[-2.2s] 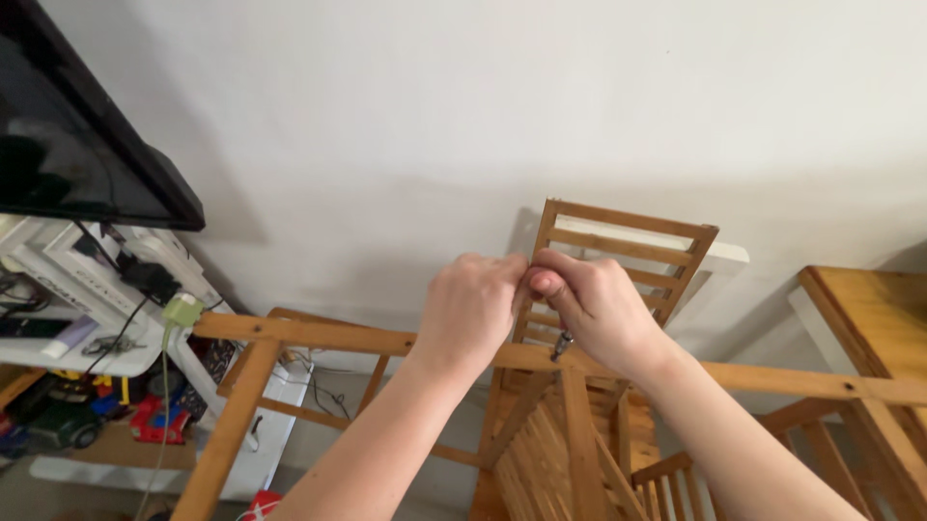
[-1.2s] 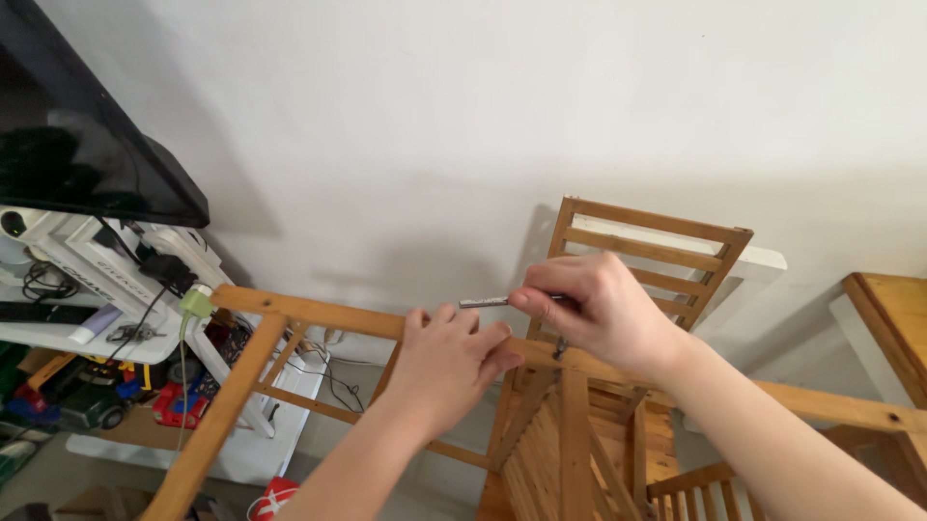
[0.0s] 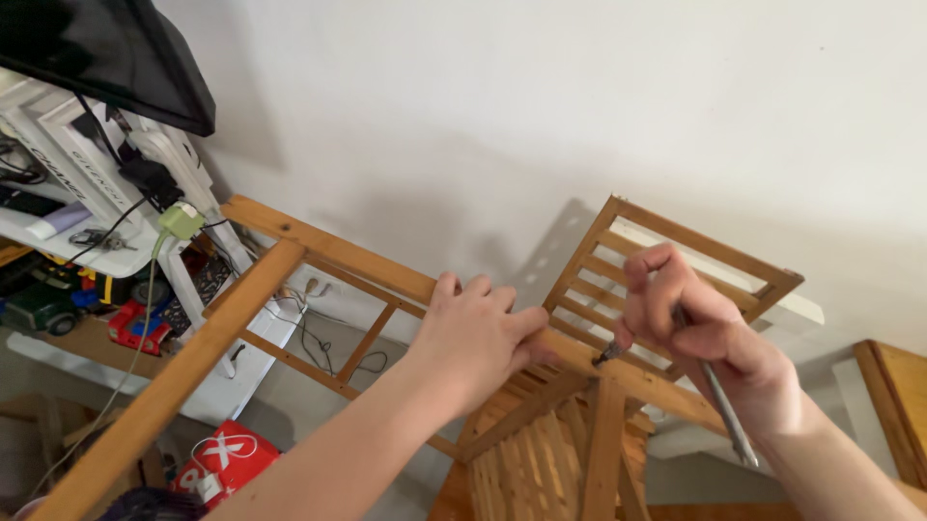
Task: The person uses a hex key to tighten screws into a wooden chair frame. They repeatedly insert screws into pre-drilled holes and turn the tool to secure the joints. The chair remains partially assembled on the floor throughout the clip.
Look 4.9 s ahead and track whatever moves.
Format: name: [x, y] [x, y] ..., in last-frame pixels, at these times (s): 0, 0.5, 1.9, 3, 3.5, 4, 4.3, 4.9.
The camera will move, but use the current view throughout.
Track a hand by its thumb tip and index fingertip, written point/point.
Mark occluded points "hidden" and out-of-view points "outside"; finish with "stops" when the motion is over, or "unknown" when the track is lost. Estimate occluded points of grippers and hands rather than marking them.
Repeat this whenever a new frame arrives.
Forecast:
metal T-handle hex wrench: [701, 362] [687, 313] [677, 318] [619, 314] [646, 267] [612, 278] [615, 333] [638, 320]
right hand: [685, 343]/[672, 318] [672, 343]/[661, 311] [662, 329]/[677, 310] [631, 278]/[609, 289] [645, 279]/[618, 223] [636, 281]/[579, 264] [651, 301]/[605, 320] [663, 240]/[640, 311]

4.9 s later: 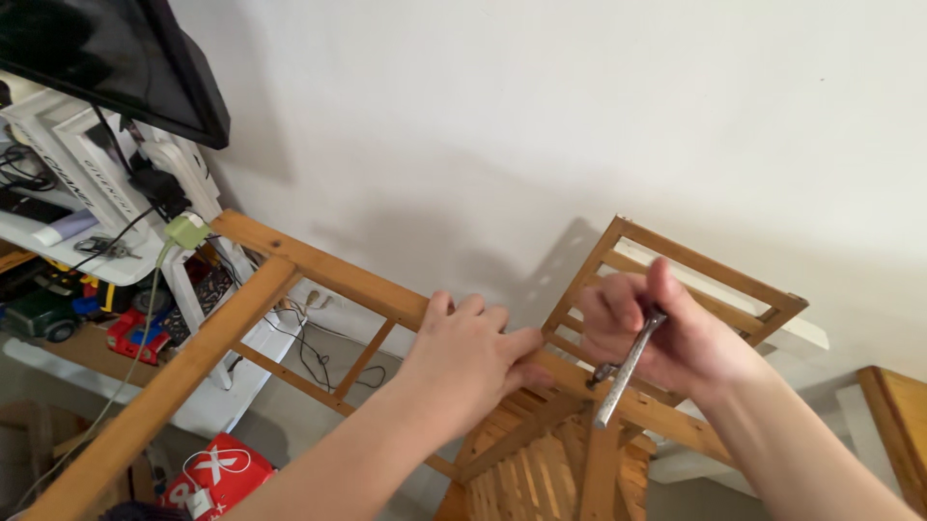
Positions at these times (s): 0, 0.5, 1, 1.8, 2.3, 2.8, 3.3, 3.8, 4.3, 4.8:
metal T-handle hex wrench: [642, 342] [686, 358] [778, 319] [712, 350] [694, 348] [685, 354] [683, 405] [670, 347] [643, 346] [644, 327]
left hand: [548, 384]/[528, 354] [547, 383]/[520, 357] [552, 389]/[521, 356] [555, 385]/[529, 356] [554, 387]/[525, 358] [585, 396]/[574, 343] [627, 378]/[618, 361] stops
right hand: [668, 264]/[644, 333] [629, 265]/[665, 333] [747, 196]/[752, 283] [693, 250]/[697, 313] [670, 250]/[674, 315] [657, 262]/[656, 315] [617, 281]/[592, 296] [653, 390]/[683, 355] [647, 376]/[655, 323] [652, 345]/[649, 314]

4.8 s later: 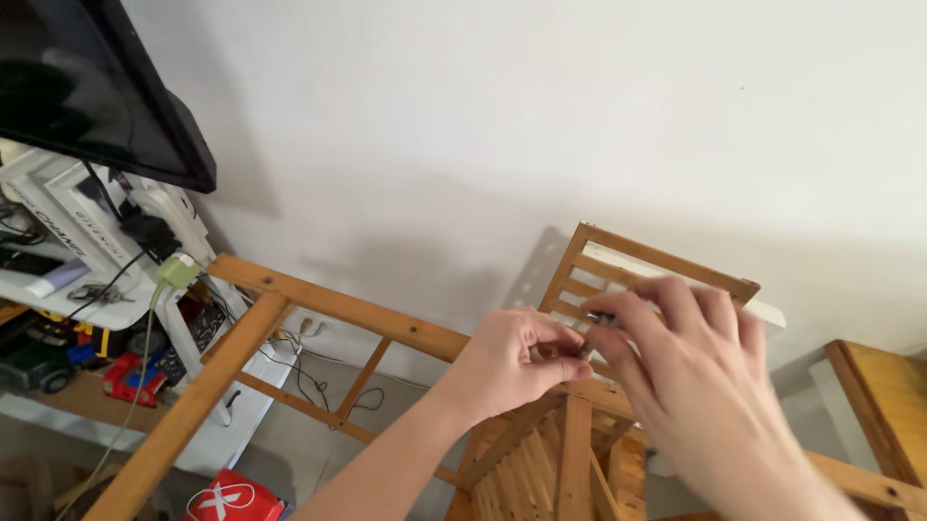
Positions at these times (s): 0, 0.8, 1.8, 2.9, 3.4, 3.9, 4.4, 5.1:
metal T-handle hex wrench: [600, 324] hidden [584, 254] [644, 246] [697, 318] [634, 319] [592, 295] [571, 365]
left hand: [587, 375]/[585, 355] [579, 377]/[572, 365] [592, 382]/[578, 366] [568, 360]/[527, 381] [550, 381]/[508, 394] [560, 390]/[523, 385] [555, 387]/[525, 382] [545, 381]/[522, 402]
right hand: [604, 339]/[601, 312] [574, 324]/[595, 347] [589, 277]/[579, 253] [658, 233]/[607, 209] [714, 298]/[666, 275] [641, 299]/[604, 264] [602, 288]/[572, 259] [593, 342]/[569, 365]

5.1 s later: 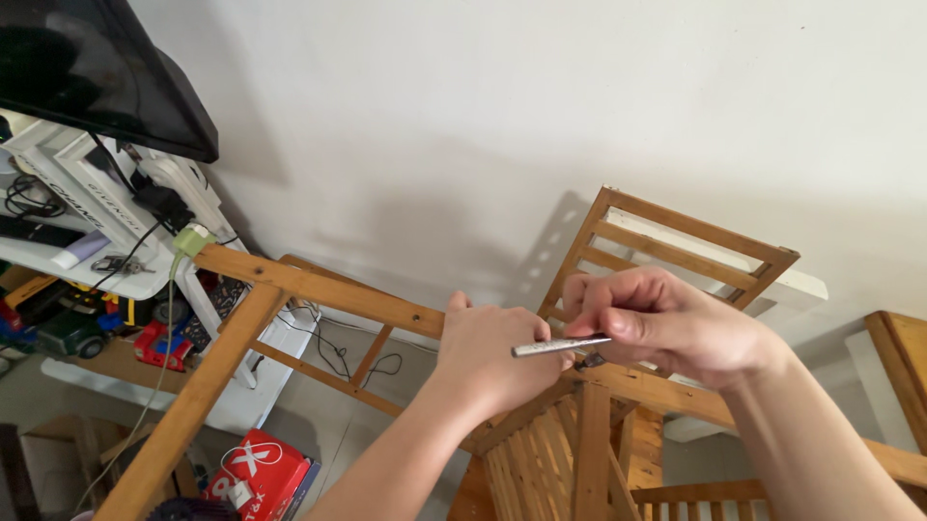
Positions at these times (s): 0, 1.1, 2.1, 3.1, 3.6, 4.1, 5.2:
metal T-handle hex wrench: [591, 342] [713, 290] [706, 312] [657, 344] [643, 344] [619, 369] [652, 383]
wooden rack frame: [595, 378] [594, 389] [592, 397] stops
left hand: [562, 356]/[537, 377] [566, 368]/[532, 398] [561, 360]/[525, 401] [541, 363]/[521, 404] [541, 363]/[522, 404] [551, 352]/[525, 394] [547, 356]/[532, 380]
right hand: [616, 317]/[589, 341] [804, 169]/[720, 226] [758, 197]/[703, 244] [713, 229]/[645, 274] [691, 237]/[622, 286] [609, 281]/[576, 278] [561, 336]/[561, 351]

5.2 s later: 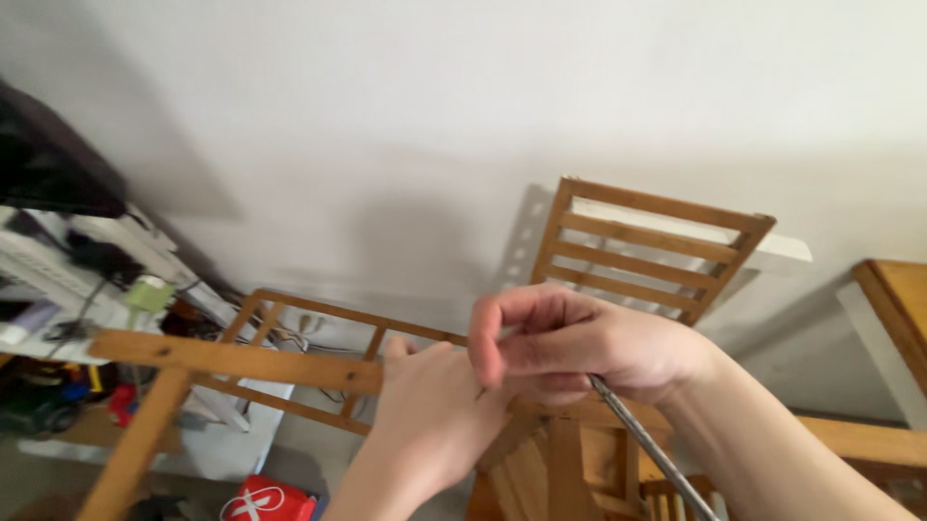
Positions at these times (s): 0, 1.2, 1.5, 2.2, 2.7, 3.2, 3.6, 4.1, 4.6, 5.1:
metal T-handle hex wrench: [611, 399] outside outside outside outside outside outside outside outside outside
wooden rack frame: [565, 412] [549, 390] [665, 421] [541, 390] [565, 377] [573, 376] [581, 377] [579, 371] [560, 375] [555, 396]
slatted wooden shelf panel: [519, 478] [519, 478] [519, 478] [519, 478] outside outside outside outside outside outside
left hand: [508, 375]/[499, 402] [510, 365]/[496, 365] [672, 412]/[643, 390] outside/[477, 519] outside/[533, 487] outside/[555, 484] outside/[556, 484] outside/[548, 471] outside/[522, 474] outside/[572, 448]
right hand: [505, 359]/[505, 377] outside outside [920, 400]/[916, 437] outside/[595, 477] outside/[600, 447] outside/[593, 445] outside/[582, 488] outside/[580, 510] [922, 477]/[847, 430]

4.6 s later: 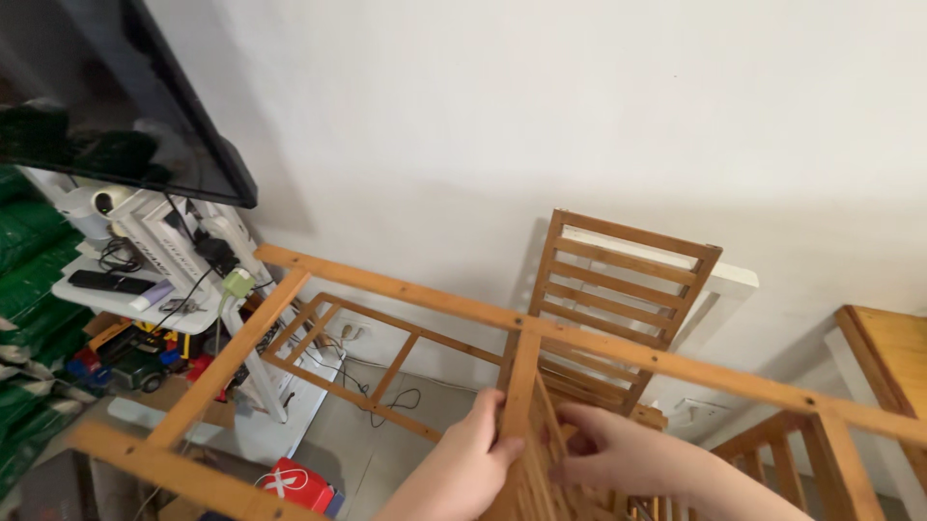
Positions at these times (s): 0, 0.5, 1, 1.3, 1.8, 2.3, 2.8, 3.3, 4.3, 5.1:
metal T-handle hex wrench: [722, 493] [834, 494] outside outside outside outside outside outside outside outside
wooden rack frame: [532, 329] [521, 333] [637, 351] [632, 351] [629, 442] [630, 449] [623, 450] [621, 459] [617, 432] [624, 455]
slatted wooden shelf panel: [542, 457] [563, 467] stops
left hand: [519, 436]/[498, 397] [535, 453]/[528, 366] outside/[736, 510] outside/[745, 463] outside outside outside outside outside outside
right hand: [550, 472]/[536, 427] [739, 381]/[708, 361] outside outside outside outside outside outside outside outside

